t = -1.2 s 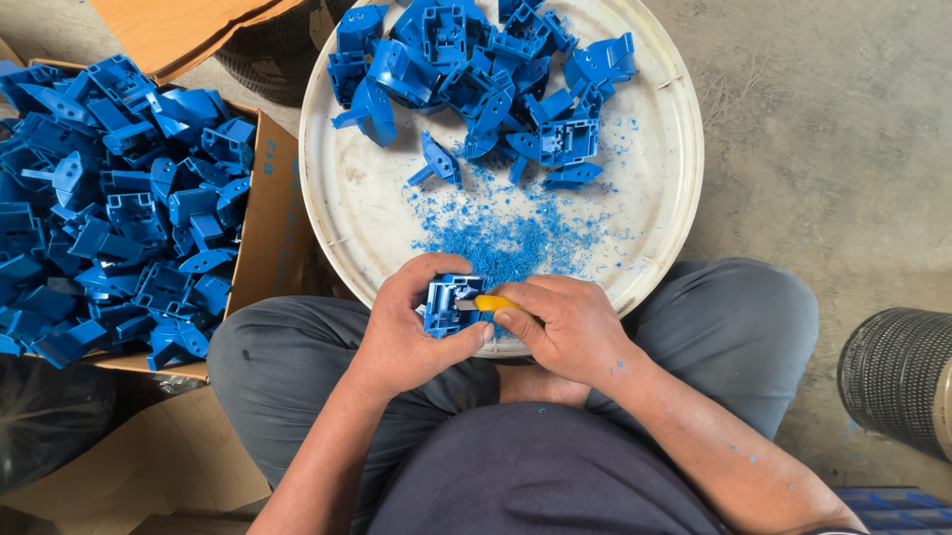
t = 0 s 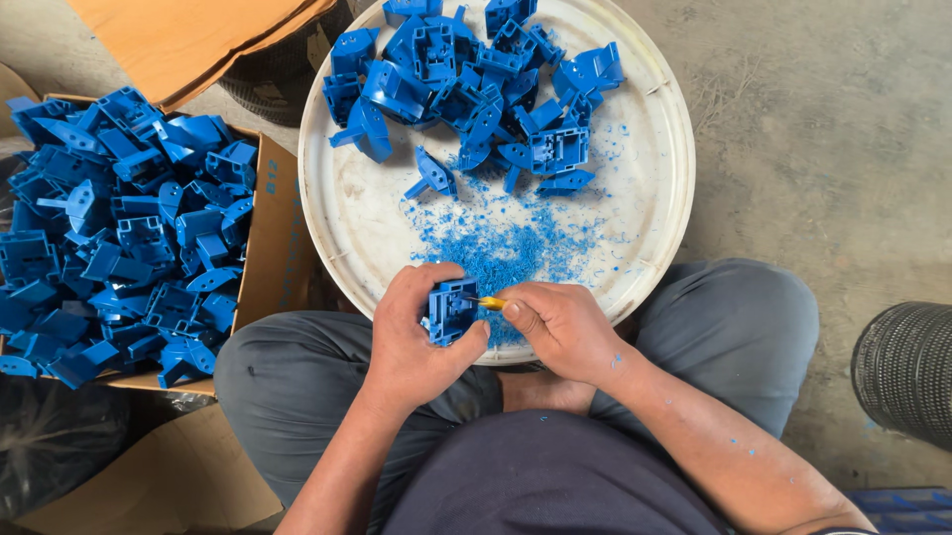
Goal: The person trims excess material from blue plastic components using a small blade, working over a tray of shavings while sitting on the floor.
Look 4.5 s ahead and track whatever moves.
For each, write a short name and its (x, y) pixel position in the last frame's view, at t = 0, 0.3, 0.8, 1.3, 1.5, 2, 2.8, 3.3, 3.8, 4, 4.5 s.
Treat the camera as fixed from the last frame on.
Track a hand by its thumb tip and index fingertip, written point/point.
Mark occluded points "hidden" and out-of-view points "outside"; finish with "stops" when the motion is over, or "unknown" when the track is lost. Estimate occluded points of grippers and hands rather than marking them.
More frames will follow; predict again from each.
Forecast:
left hand: (480, 326)/(460, 276) (477, 326)/(467, 280) (477, 330)/(471, 286) (465, 331)/(470, 291) (471, 329)/(465, 286) (494, 317)/(462, 276) (499, 323)/(468, 281) (498, 308)/(465, 272) (494, 318)/(464, 272) stops
right hand: (503, 307)/(502, 308) (499, 309)/(509, 312) (498, 310)/(509, 312) (491, 318)/(487, 308) (489, 315)/(483, 292) (496, 300)/(497, 298) (497, 308)/(499, 314) (499, 304)/(489, 292) (499, 298)/(491, 286) stops

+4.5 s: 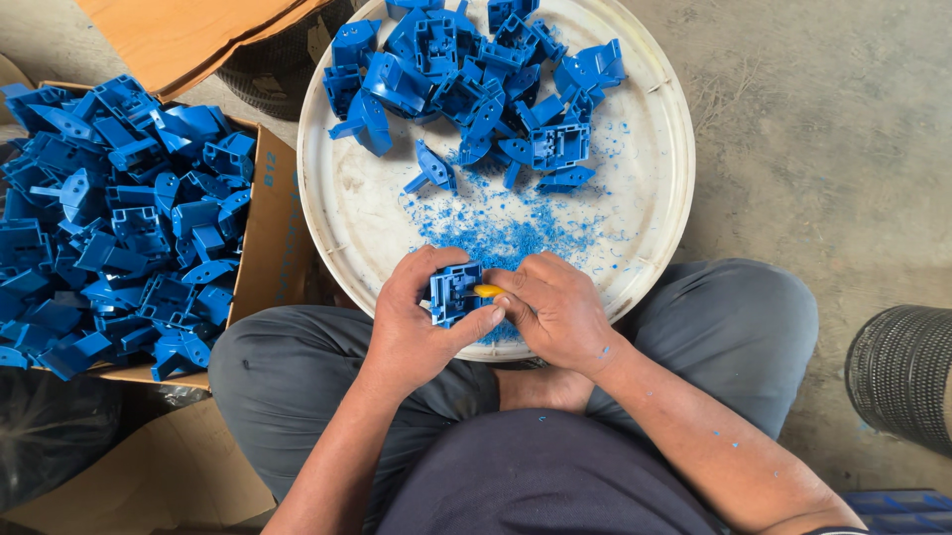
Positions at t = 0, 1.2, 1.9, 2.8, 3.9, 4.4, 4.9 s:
small yellow-handled knife: (488, 291) (486, 290) (480, 313) (484, 312) stops
left hand: (498, 314)/(468, 268) (497, 312)/(467, 266) (486, 339)/(480, 286) stops
right hand: (500, 303)/(490, 278) (499, 304)/(487, 276) (492, 317)/(487, 314) (497, 325)/(493, 301) (497, 323)/(495, 299) stops

